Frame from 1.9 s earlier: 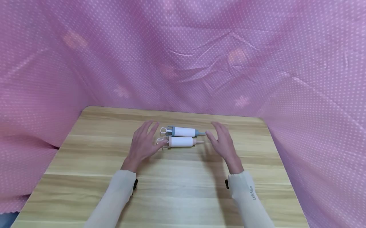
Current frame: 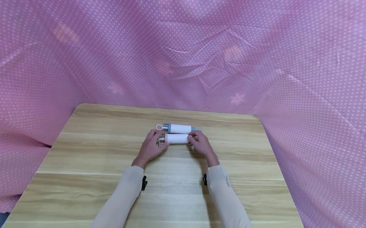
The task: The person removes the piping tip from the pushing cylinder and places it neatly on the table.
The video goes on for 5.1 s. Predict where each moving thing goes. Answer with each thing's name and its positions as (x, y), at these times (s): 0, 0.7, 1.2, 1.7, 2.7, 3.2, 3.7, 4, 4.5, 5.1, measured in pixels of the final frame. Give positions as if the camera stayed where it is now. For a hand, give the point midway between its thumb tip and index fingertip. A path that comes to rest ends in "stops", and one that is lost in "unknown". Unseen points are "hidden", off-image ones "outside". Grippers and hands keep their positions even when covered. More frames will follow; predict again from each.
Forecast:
white piping cylinder with pink plunger: (174, 139) (175, 139) (175, 140) (174, 140) (175, 135) (174, 131) (174, 130) (176, 129) stops
pink screw ring: (190, 139) (191, 138) (191, 139) (191, 139) (194, 136) (196, 132) (199, 130) (201, 129) stops
slender pink piping tip: hidden hidden hidden hidden hidden (202, 131) (207, 130) (209, 129) stops
left hand: (165, 138) (166, 138) (166, 138) (166, 139) (165, 134) (163, 130) (162, 129) (164, 127) stops
right hand: (186, 135) (187, 136) (187, 136) (187, 137) (191, 133) (192, 130) (195, 129) (197, 128) (198, 129) (201, 126)

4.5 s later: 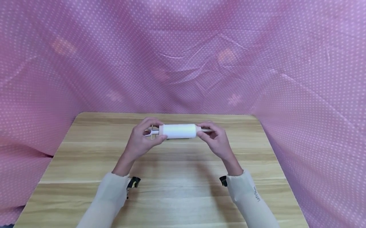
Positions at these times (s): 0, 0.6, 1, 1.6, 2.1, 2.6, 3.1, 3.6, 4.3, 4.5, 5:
white piping cylinder with pink plunger: (173, 131) (172, 130) (173, 130) (170, 130) (169, 129) (170, 129) (171, 131) (171, 130) (170, 131) (170, 131) (166, 129)
left hand: (162, 131) (160, 130) (161, 130) (159, 130) (158, 129) (159, 129) (160, 130) (159, 130) (160, 130) (159, 130) (155, 128)

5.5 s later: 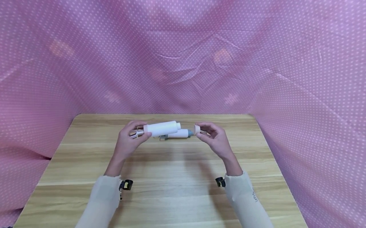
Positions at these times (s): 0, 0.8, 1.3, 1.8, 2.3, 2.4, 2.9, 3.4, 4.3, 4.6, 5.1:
white piping cylinder with pink plunger: (157, 129) (139, 132) (134, 138) (134, 142) (135, 142) (135, 142) (134, 141) (131, 139) (129, 161) stops
pink screw ring: (197, 130) (199, 132) (199, 134) (199, 136) (198, 137) (198, 137) (197, 136) (192, 133) (190, 130) (190, 129) (188, 131)
slender pink piping tip: (204, 132) (205, 136) (206, 138) (206, 139) (205, 141) (205, 140) (203, 139) (200, 135) (197, 130) stops
left hand: (146, 129) (131, 132) (127, 137) (126, 140) (126, 140) (126, 140) (122, 138) (119, 133) (137, 126) (145, 127) (153, 131)
right hand: (195, 131) (196, 133) (197, 135) (197, 136) (196, 137) (196, 137) (194, 136) (190, 133) (187, 129) (187, 129) (186, 132)

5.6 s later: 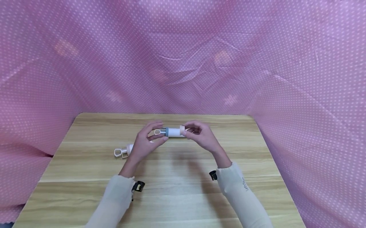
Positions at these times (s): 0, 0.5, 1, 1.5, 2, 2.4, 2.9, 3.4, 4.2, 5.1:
pink screw ring: (182, 130) (175, 132) (174, 134) (172, 133) (172, 134) (173, 134) (174, 135) stops
slender pink piping tip: (189, 130) (182, 131) (180, 133) (179, 135) (179, 135) (180, 135) (179, 136) (175, 136) (170, 135) (169, 136)
left hand: (163, 131) (171, 134) (172, 136) (170, 134) (169, 134) (169, 134) (171, 136) stops
right hand: (180, 131) (174, 132) (172, 135) (178, 138) (181, 138) (182, 136) (181, 135) (179, 136) (177, 136) (176, 137)

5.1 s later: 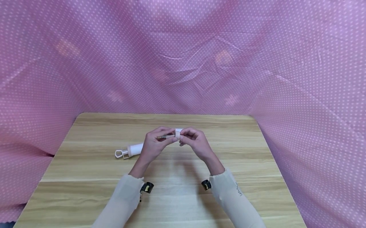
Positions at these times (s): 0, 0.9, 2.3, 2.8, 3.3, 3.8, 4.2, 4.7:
pink screw ring: (178, 135) (178, 134) (182, 133) (189, 133) (193, 137) (197, 141) (204, 144) (209, 146)
slender pink piping tip: (170, 136) (171, 135) (170, 134) (161, 134) (155, 140) (146, 146) (141, 149) (140, 151)
left hand: (173, 134) (172, 136) (165, 134) (159, 135) (152, 140) (145, 144) (139, 149) (137, 152)
right hand: (177, 137) (176, 136) (181, 132) (187, 132) (190, 135) (195, 138) (200, 141) (206, 144)

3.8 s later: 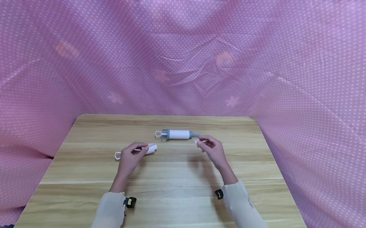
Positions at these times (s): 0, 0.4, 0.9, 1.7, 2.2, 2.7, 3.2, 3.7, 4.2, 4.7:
pink screw ring: (197, 142) (204, 146) (209, 148) (219, 150) (223, 150) stops
slender pink piping tip: (146, 148) (141, 151) (140, 153) (134, 153) (133, 156) stops
left hand: (145, 146) (139, 151) (137, 154) (131, 153) (129, 154) (128, 154) (128, 153) (127, 146) (133, 138) (147, 136)
right hand: (195, 140) (201, 142) (206, 146) (216, 148) (218, 148) (219, 149) (219, 148) (222, 143) (215, 140) (206, 137)

